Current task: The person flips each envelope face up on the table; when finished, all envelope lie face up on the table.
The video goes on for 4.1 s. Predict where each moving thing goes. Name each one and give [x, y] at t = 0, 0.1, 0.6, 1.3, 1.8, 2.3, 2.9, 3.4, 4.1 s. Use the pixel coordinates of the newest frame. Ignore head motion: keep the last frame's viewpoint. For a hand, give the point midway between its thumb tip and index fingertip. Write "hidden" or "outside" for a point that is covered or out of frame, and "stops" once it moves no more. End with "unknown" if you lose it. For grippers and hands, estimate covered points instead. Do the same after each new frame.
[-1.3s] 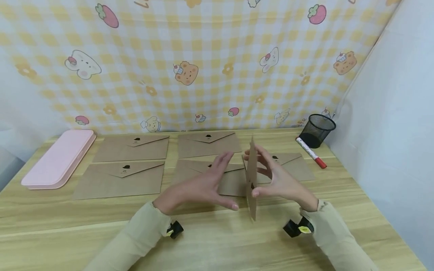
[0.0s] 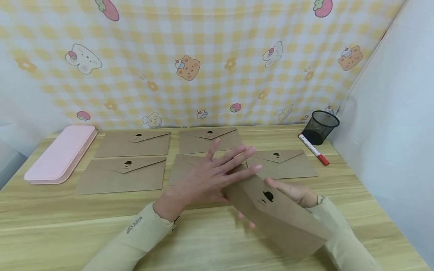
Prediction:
brown paper envelope with hat logo: [275, 213] [279, 210] [282, 208] [255, 161] [246, 160] [247, 166] [269, 135] [268, 136] hidden
left hand: [243, 190] [242, 190] [245, 190] [221, 162] [222, 163] [225, 171] [258, 138] [257, 137] unknown
right hand: [248, 189] [250, 185] [269, 176] [301, 139] [266, 164] [264, 175] [280, 141] [280, 135] unknown

